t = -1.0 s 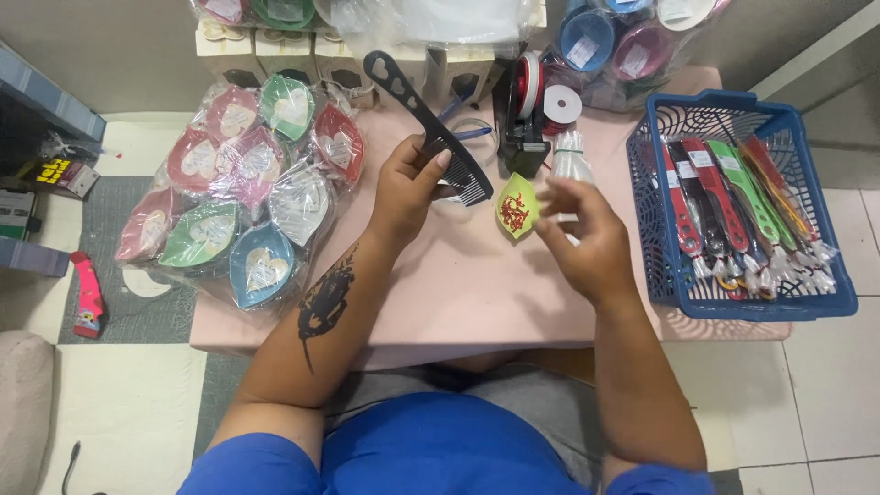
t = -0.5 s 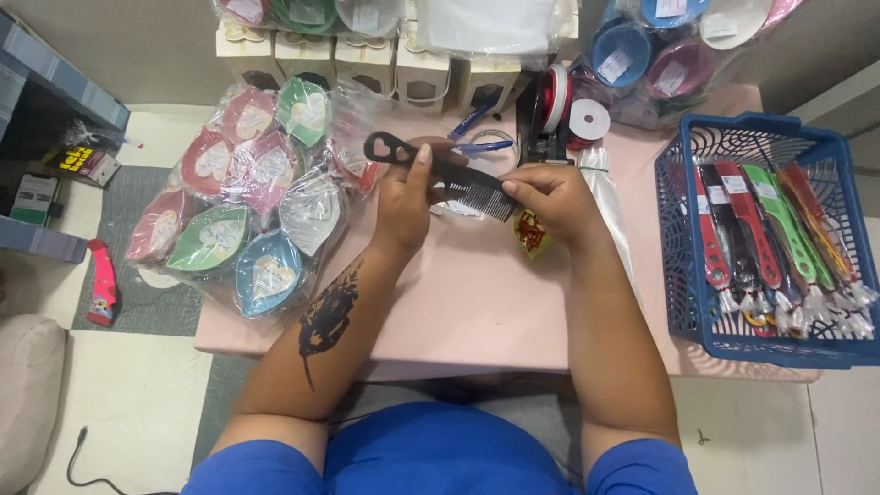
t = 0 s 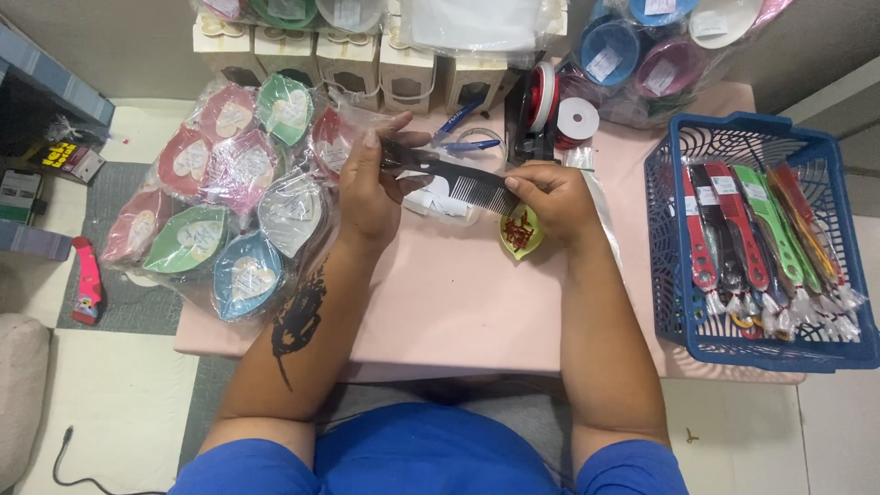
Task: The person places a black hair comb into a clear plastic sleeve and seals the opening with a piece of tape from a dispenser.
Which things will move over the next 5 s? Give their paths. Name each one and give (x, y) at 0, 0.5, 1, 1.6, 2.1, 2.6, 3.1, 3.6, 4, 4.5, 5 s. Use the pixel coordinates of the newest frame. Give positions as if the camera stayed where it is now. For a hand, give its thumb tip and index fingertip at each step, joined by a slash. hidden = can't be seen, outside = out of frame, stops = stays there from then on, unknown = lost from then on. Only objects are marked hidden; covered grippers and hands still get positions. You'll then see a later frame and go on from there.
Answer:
black hair comb: (444, 173) (447, 170) (445, 151) (431, 163) (436, 163) (423, 154) (413, 147) (412, 144) (413, 143) (406, 146) (416, 157)
clear plastic sleeve: (419, 161) (425, 158) (422, 136) (408, 151) (412, 154) (401, 139) (392, 131) (392, 129) (392, 129) (383, 133) (388, 145)
left hand: (366, 136)/(406, 116) (365, 135)/(407, 112) (456, 176)/(454, 163) (435, 161)/(452, 166) (423, 147)/(439, 167) (451, 167)/(463, 171) (439, 160)/(454, 164) (436, 158)/(449, 159) (433, 158)/(447, 157) (434, 155)/(447, 151) (464, 171)/(461, 169)
right hand: (508, 181)/(500, 180) (513, 175)/(505, 173) (512, 167)/(501, 158) (499, 176)/(489, 164) (505, 174)/(494, 162) (495, 176)/(483, 160) (482, 190)/(464, 168) (471, 206)/(459, 171) (463, 212)/(453, 176) (457, 215)/(459, 164) (486, 183)/(483, 175)

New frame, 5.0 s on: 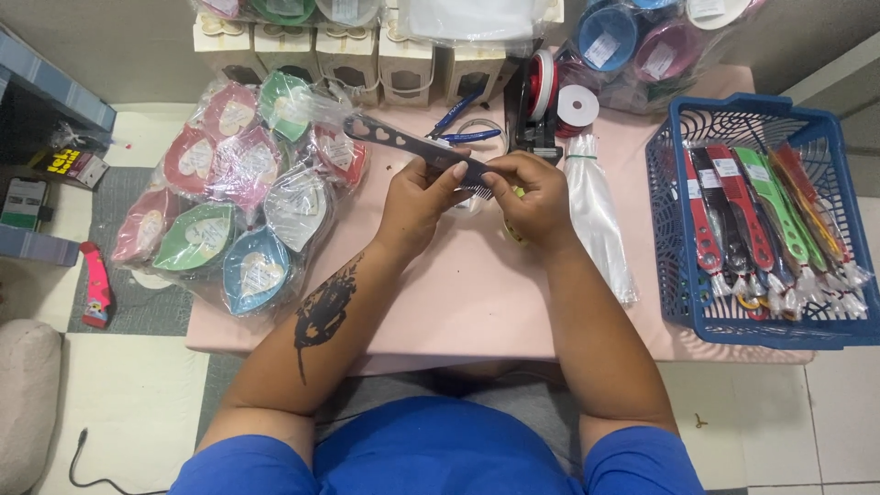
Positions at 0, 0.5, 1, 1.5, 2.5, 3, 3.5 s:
right hand: (490, 172)/(486, 165) (496, 166)/(494, 157) (566, 130)/(559, 130) (542, 142)/(539, 144) (540, 163)/(535, 169) (535, 170)/(533, 172) (538, 167)/(540, 168)

